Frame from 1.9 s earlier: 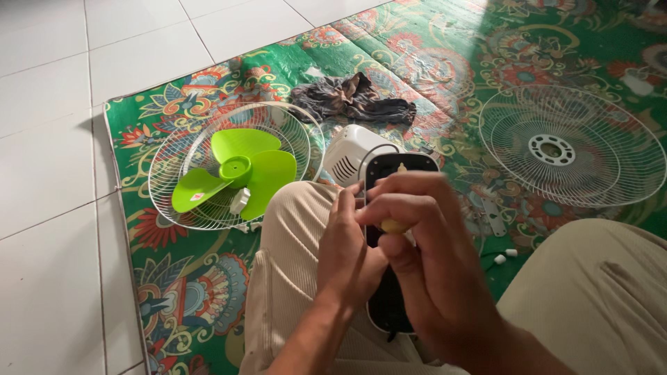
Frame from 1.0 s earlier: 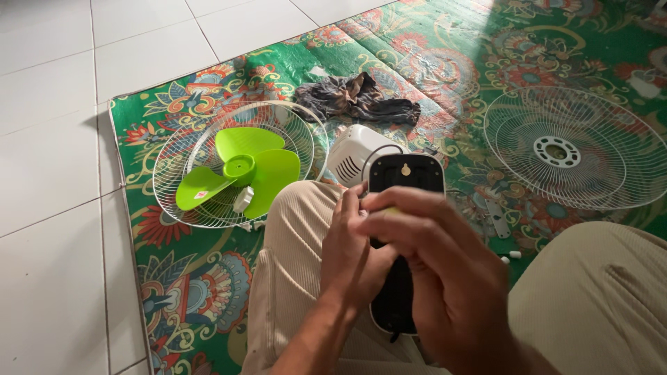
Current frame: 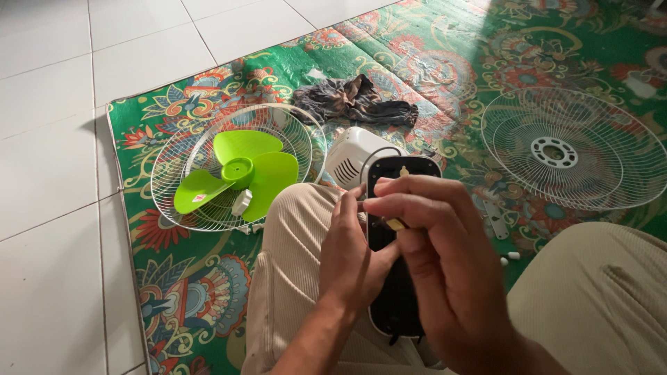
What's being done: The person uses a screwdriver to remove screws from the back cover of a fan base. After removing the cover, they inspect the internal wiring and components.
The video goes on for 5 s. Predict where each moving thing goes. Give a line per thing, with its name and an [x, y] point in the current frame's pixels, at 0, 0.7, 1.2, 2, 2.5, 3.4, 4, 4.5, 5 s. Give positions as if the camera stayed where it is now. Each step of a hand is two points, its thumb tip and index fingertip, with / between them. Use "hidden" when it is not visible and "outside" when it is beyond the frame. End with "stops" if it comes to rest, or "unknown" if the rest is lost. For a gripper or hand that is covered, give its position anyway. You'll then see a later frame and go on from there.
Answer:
yellow and black screwdriver: [393, 222] [395, 207] [398, 205] [410, 213] [415, 202] [415, 195] [412, 196] [415, 192] [416, 192]
right hand: [402, 230]/[379, 209] [412, 215]/[384, 191] [415, 208]/[398, 185] [409, 222]/[409, 192] [432, 208]/[418, 181] [441, 198]/[436, 166] [439, 200]/[417, 177] [444, 196]/[423, 167] [444, 193]/[430, 157]

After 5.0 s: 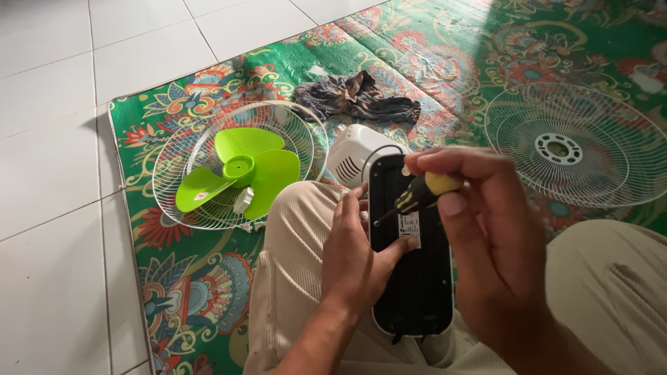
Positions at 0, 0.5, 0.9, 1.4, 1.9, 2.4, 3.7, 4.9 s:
yellow and black screwdriver: [418, 194] [413, 194] [412, 202] [429, 196] [482, 187] [531, 192] [482, 244] [461, 249]
white fan body with black base cover: [409, 231] [408, 232] [408, 231] [410, 232] [412, 232] [410, 230] [416, 233] [414, 210]
small silver screw: [376, 223] [376, 224] [378, 223] [379, 225] [383, 218] [440, 185] hidden hidden
small silver screw: hidden hidden hidden hidden [452, 284] [450, 283] [456, 285] [449, 255]
left hand: [414, 242]/[367, 186] [415, 242]/[367, 186] [416, 242]/[369, 186] [414, 245]/[367, 183] [389, 229]/[376, 216] [395, 228]/[362, 193] [405, 222]/[377, 183] [406, 193]/[388, 147]
right hand: [447, 195]/[433, 158] [426, 190]/[424, 166] [411, 204]/[411, 180] [451, 209]/[452, 162] [537, 186]/[539, 150] [591, 200]/[590, 177] [484, 260]/[493, 233] [436, 211]/[424, 202]

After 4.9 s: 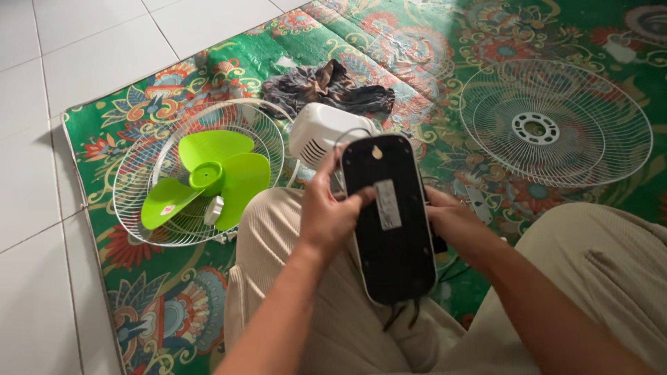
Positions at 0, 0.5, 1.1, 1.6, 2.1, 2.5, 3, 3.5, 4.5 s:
yellow and black screwdriver: [439, 242] [413, 217] [446, 214] [480, 204] [472, 202] [470, 202] [469, 201] [445, 202] [445, 230]
white fan body with black base cover: [387, 206] [358, 171] [359, 171] [358, 170] [356, 169] [358, 170] [358, 170] [360, 171] [363, 180]
small silver screw: [425, 250] [397, 215] [397, 216] [397, 212] [396, 216] [397, 216] [398, 216] hidden hidden
left hand: [375, 191]/[354, 143] [344, 158]/[322, 115] [383, 239]/[375, 180] [380, 239]/[381, 189] [380, 237]/[381, 190] [381, 239]/[382, 191] [382, 238]/[383, 190] [383, 238]/[384, 188] [431, 237]/[433, 210]
right hand: [411, 205]/[400, 195] [399, 189]/[384, 206] [447, 214]/[437, 209] [478, 208]/[494, 190] [461, 199]/[475, 189] [457, 199]/[472, 188] [455, 199]/[474, 188] [426, 202]/[439, 189] [440, 242]/[441, 220]

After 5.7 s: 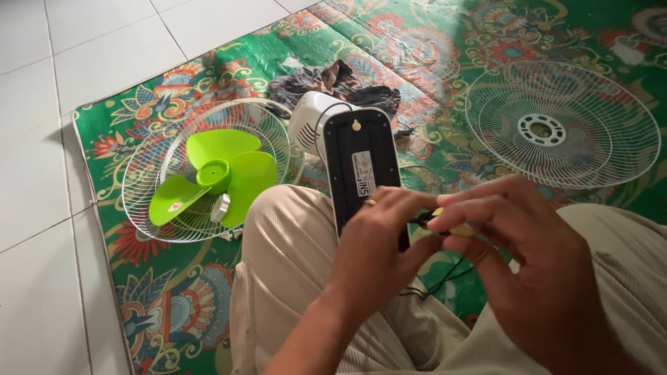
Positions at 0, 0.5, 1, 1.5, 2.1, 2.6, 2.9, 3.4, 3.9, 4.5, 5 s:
yellow and black screwdriver: [438, 220] [433, 221] [438, 227] [440, 223] [450, 214] [449, 218] [447, 220] [445, 221] [440, 210] [447, 219] [438, 212]
left hand: [439, 234]/[436, 205] [430, 234]/[435, 212] [437, 245]/[442, 217] [435, 236]/[440, 212] [447, 235]/[455, 205] [450, 230]/[444, 211] [448, 231]/[438, 206] [436, 230]/[439, 209] [434, 222]/[442, 196] [439, 236]/[446, 204] [436, 224]/[424, 208]
right hand: [455, 241]/[444, 224] [440, 246]/[446, 225] [467, 252]/[454, 235] [456, 242]/[468, 208] [468, 232]/[481, 211] [465, 238]/[484, 213] [469, 239]/[476, 209] [463, 236]/[463, 208] [462, 220]/[452, 202] [469, 236]/[467, 206] [465, 230]/[472, 205]

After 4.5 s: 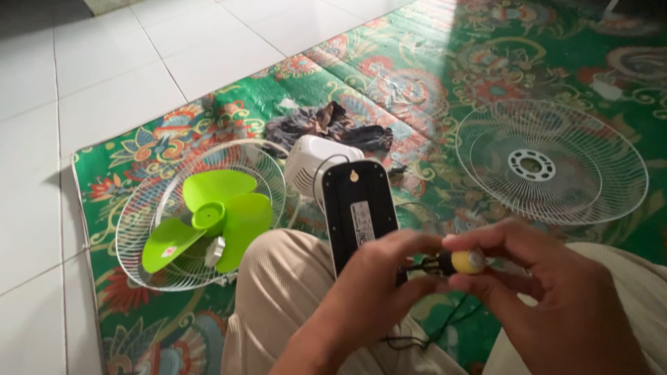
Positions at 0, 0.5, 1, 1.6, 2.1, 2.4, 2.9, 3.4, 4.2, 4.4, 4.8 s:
yellow and black screwdriver: [443, 264] [434, 253] [441, 262] [448, 261] [430, 244] [439, 240] [444, 251] [446, 251] [445, 248] [438, 252] [440, 255]
white fan body with black base cover: [361, 224] [357, 219] [359, 223] [363, 217] [354, 212] [357, 205] [358, 213] stops
left hand: [435, 282]/[440, 249] [433, 268]/[420, 251] [436, 273]/[435, 252] [431, 269]/[437, 255] [433, 267]/[434, 235] [435, 258]/[428, 240] [433, 262]/[434, 243] [436, 264]/[437, 240] [437, 265]/[438, 240] [442, 271]/[430, 243] [434, 270]/[439, 246]
right hand: [465, 279]/[462, 248] [461, 272]/[467, 245] [454, 273]/[451, 242] [477, 286]/[458, 257] [467, 250]/[445, 237] [461, 253]/[447, 223] [452, 266]/[452, 238] [450, 272]/[438, 238] [461, 266]/[466, 234] [458, 266]/[460, 240] [466, 273]/[461, 242]

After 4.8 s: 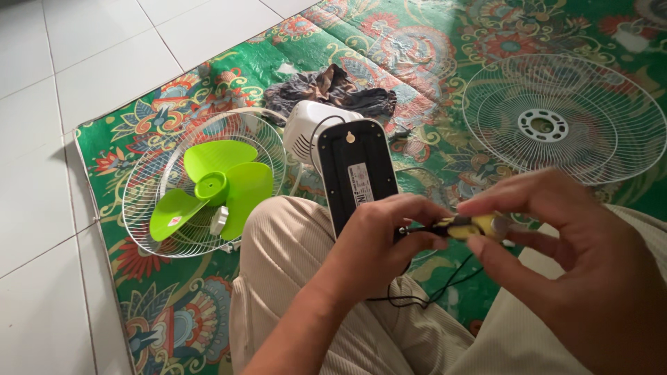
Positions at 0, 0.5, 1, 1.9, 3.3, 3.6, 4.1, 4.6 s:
yellow and black screwdriver: [450, 228] [449, 227] [458, 229] [449, 225] [382, 186] stops
small silver screw: [401, 230] [402, 232] [406, 232] hidden hidden hidden [445, 213] [461, 209]
left hand: [444, 244]/[450, 218] [451, 243]/[452, 217] [451, 244]/[456, 213] [447, 241]/[437, 216] [392, 213]/[382, 205] stops
right hand: [479, 246]/[474, 214] [480, 250]/[465, 213] [472, 245]/[467, 218] [462, 246]/[463, 210] [403, 231]/[405, 224] [401, 231]/[416, 210] [455, 200]/[476, 188] [466, 213]/[479, 205]

